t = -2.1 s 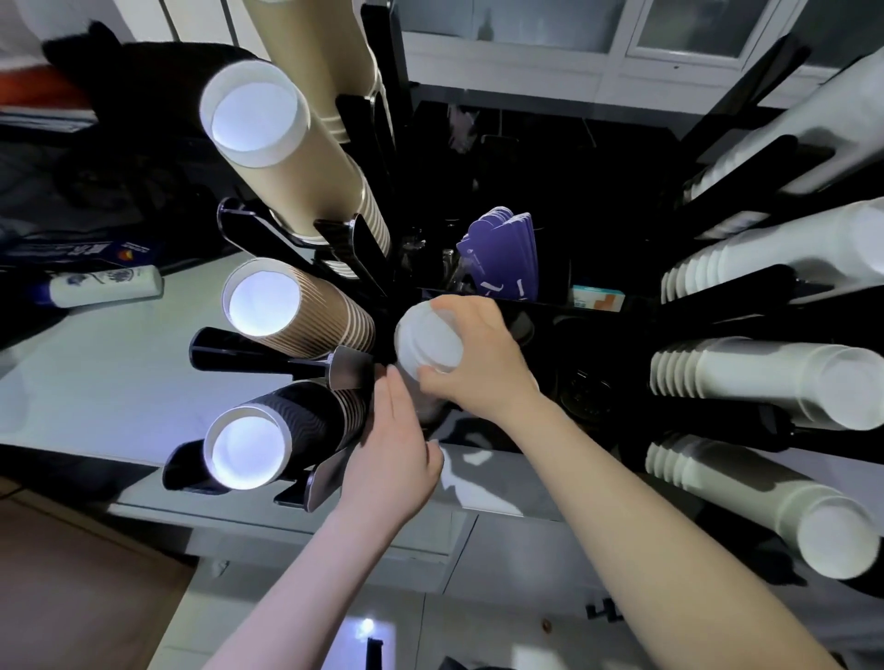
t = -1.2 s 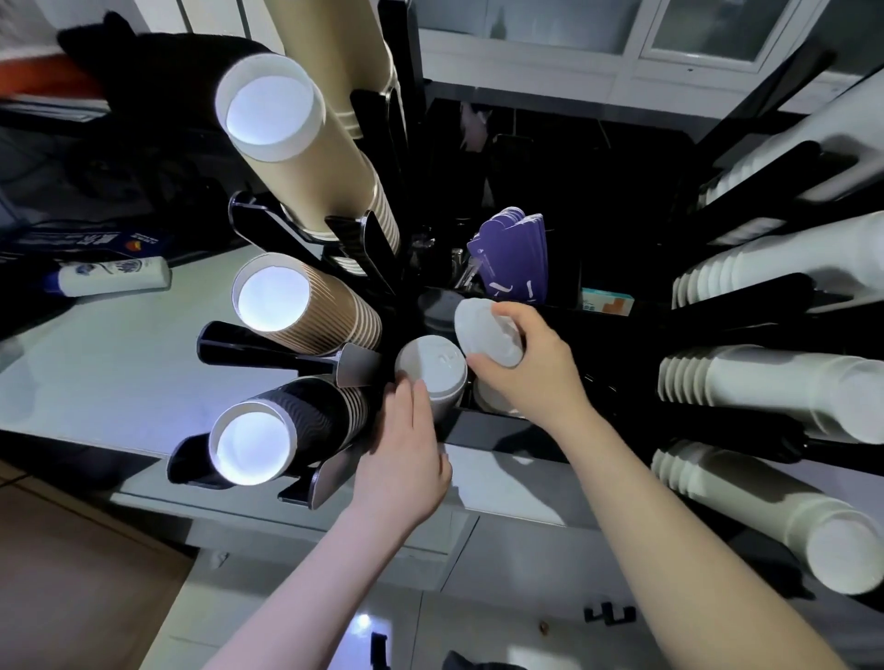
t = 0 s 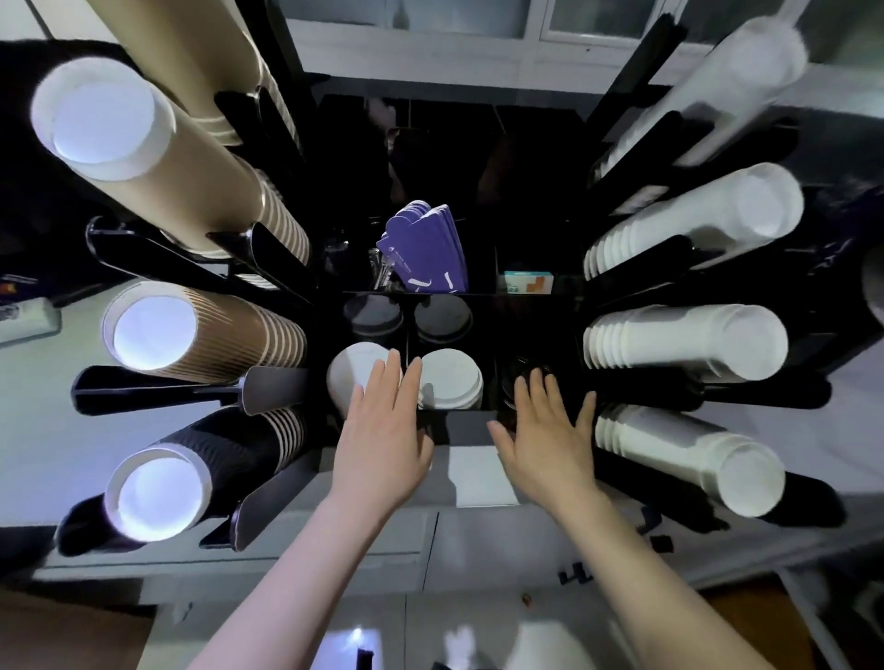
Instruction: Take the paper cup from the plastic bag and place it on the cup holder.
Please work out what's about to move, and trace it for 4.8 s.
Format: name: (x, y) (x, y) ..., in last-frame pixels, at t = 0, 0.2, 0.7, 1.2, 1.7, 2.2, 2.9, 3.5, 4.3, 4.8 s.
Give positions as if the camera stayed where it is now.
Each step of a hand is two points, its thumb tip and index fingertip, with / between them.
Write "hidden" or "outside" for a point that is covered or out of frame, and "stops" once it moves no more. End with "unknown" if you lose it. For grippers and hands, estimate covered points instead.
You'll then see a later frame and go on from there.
black cup lid: hidden hidden hidden hidden (769, 327) (769, 327) (769, 327) (778, 307) (649, 329) (655, 320)
left hand: (418, 426)/(412, 355) (428, 434)/(425, 362) (481, 416)/(466, 333) (819, 338)/(832, 229) outside (797, 395)/(790, 335) (765, 378)/(747, 320) (759, 380)/(751, 320) (725, 395)/(699, 338) (728, 392)/(701, 337)
right hand: (495, 414)/(524, 370) (509, 433)/(524, 369) (518, 402)/(515, 338) outside outside (849, 375)/(834, 336) (759, 352)/(746, 321) (782, 335)/(773, 274) (671, 353)/(648, 301) (703, 342)/(681, 306)

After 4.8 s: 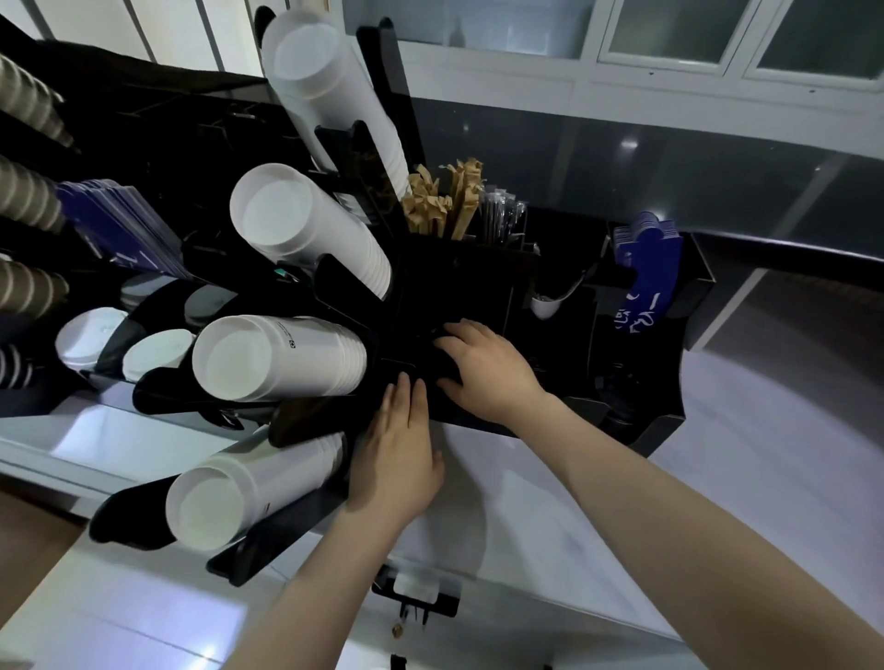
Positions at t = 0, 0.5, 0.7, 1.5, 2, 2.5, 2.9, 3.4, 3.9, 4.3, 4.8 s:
black cup lid: (425, 355) (425, 355) (425, 355) (425, 355) (425, 355) (425, 355) (425, 355) (425, 355) (425, 355) (427, 349) (472, 312)
black cup lid: (622, 394) (622, 394) (622, 394) (622, 394) (623, 375) (551, 358) (532, 375) (538, 379) stops
left hand: (437, 438)/(416, 368) (470, 432)/(453, 362) (479, 428)/(465, 356) (520, 450)/(516, 383) (501, 437)/(499, 375) (494, 429)/(495, 371) (487, 424)/(495, 369) (490, 428)/(497, 369) (468, 429)/(460, 366) (442, 429)/(401, 359) (453, 429)/(423, 359)
right hand: (440, 378)/(436, 335) (534, 417)/(524, 409) (533, 411)/(519, 373) (612, 431)/(614, 401) (612, 411)/(628, 353) (536, 388)/(555, 329) (521, 399)/(531, 356) (540, 421)/(521, 386) (561, 399)/(542, 383) (438, 379)/(436, 324) (472, 343)/(482, 287)

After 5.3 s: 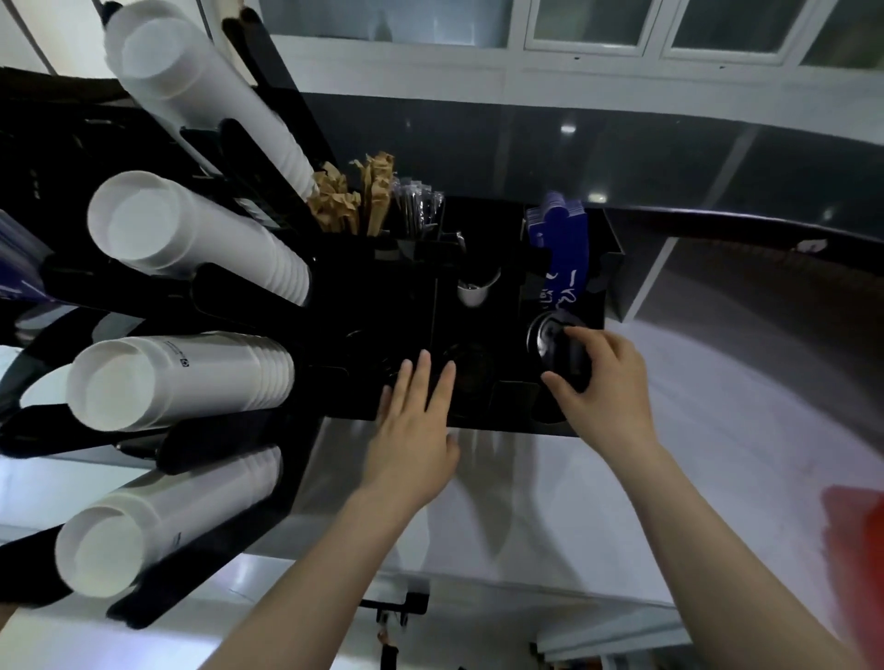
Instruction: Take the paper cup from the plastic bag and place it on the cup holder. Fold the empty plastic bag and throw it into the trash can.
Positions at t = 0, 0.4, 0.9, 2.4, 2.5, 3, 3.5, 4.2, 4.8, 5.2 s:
black cup lid: (555, 345) (563, 352) (543, 363) hidden hidden hidden hidden hidden hidden hidden
red plastic bag: (873, 566) (873, 566) (873, 566) (873, 566) (873, 566) outside outside outside outside outside
left hand: (448, 425)/(445, 353) (395, 402)/(376, 333) (382, 392)/(369, 333) (833, 549)/(874, 469) (876, 584)/outside outside outside outside outside outside
right hand: (548, 374)/(568, 328) (554, 379)/(571, 336) (548, 409)/(544, 361) outside outside outside outside outside outside outside

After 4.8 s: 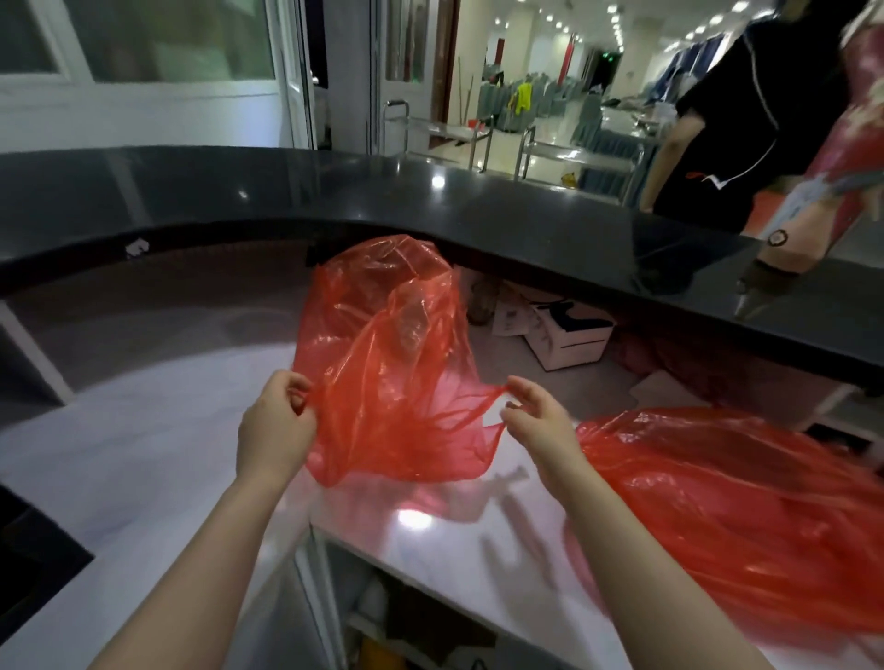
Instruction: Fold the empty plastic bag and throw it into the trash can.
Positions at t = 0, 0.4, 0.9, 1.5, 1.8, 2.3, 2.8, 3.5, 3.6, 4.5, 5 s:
red plastic bag: (394, 366) (412, 380) (379, 395) (424, 409) (407, 433) (371, 451) (367, 444) (361, 447) (347, 436) (359, 436) (357, 436)
left hand: (306, 403)/(312, 387) (337, 395)/(350, 372) (189, 536)/(202, 501) (304, 550)/(293, 529) (283, 613)/(311, 551) (188, 642)/(231, 543) (281, 627)/(246, 547) (247, 575)/(245, 517) (222, 582)/(234, 517) (269, 631)/(217, 543) (274, 644)/(234, 550)
right hand: (503, 412)/(506, 379) (497, 475)/(479, 404) (541, 417)/(534, 387) (442, 515)/(434, 441) (458, 461)/(438, 448) (519, 460)/(503, 446) (502, 489)/(501, 455) (562, 466)/(546, 451) (573, 444)/(556, 431) (585, 464)/(593, 434) (452, 494)/(433, 449)

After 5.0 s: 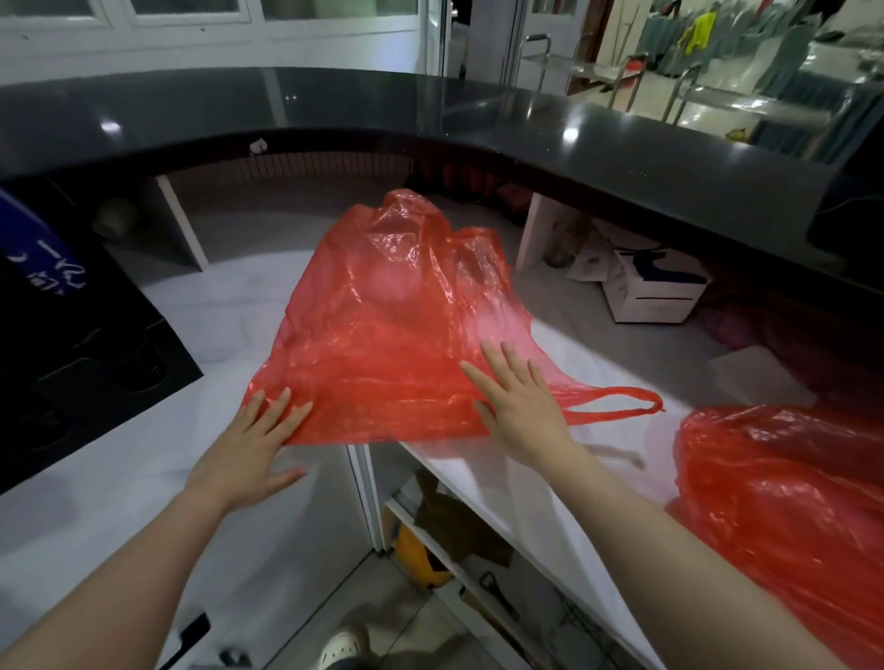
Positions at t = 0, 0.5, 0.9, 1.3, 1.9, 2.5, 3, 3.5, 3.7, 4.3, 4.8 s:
red plastic bag: (407, 338) (407, 345) (411, 352) (411, 352) (411, 327) (430, 363) (416, 360) (408, 353) (405, 352) (404, 354) (405, 343)
left hand: (307, 469)/(293, 397) (310, 484)/(290, 406) (278, 327)/(281, 323) (328, 237)/(336, 232) (346, 237)/(360, 258) (329, 264)/(339, 268) (351, 264)/(358, 271) (370, 253)/(376, 259) (361, 255)/(357, 255) (375, 254)/(359, 248) (375, 252)/(392, 231)
right hand: (474, 398)/(465, 356) (482, 436)/(492, 394) (541, 338)/(535, 324) (509, 281)/(522, 273) (507, 272)/(506, 276) (630, 325)/(627, 310) (594, 289)/(613, 267) (435, 284)/(435, 261) (442, 278)/(444, 281) (517, 328)/(525, 337) (550, 306)/(562, 339)

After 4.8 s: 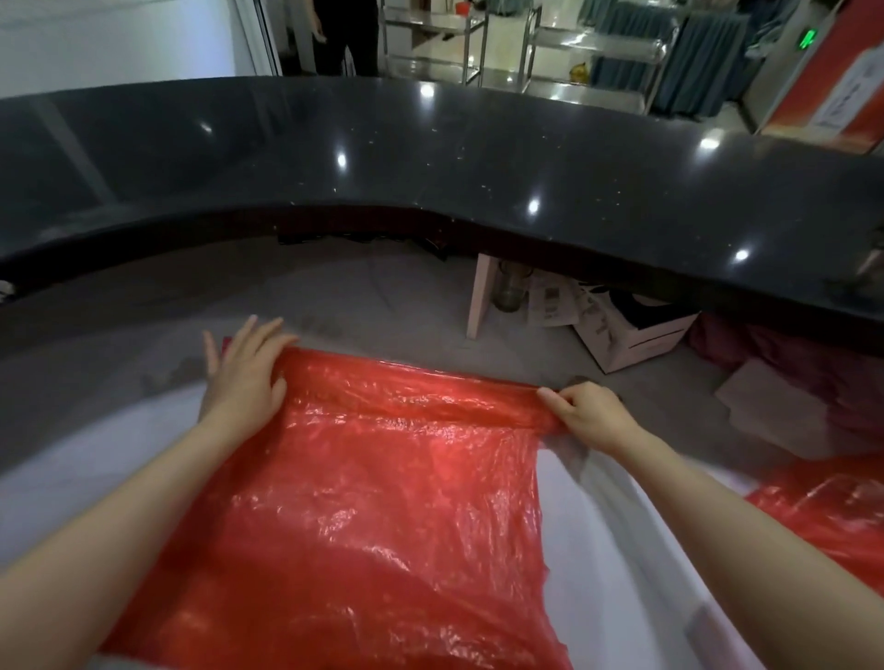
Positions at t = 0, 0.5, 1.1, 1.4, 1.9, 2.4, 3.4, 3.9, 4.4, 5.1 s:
red plastic bag: (366, 511) (380, 505) (387, 505) (396, 511) (413, 512) (446, 518) (460, 478) (476, 486) (470, 511) (449, 534)
left hand: (274, 377)/(290, 338) (319, 392)/(321, 357) (279, 387)/(288, 351) (223, 459)/(254, 408) (297, 469)/(272, 411) (269, 469)/(267, 427) (312, 575)/(277, 512) (315, 571)/(279, 512) (311, 572)/(275, 515) (265, 632)/(219, 574)
right hand: (535, 389)/(563, 428) (484, 418)/(482, 390) (517, 401)/(530, 356) (427, 451)/(449, 392) (460, 456)/(478, 402) (486, 469)/(494, 407) (293, 454)/(290, 410) (343, 484)/(347, 413) (524, 502)/(541, 439) (565, 630)/(556, 542)

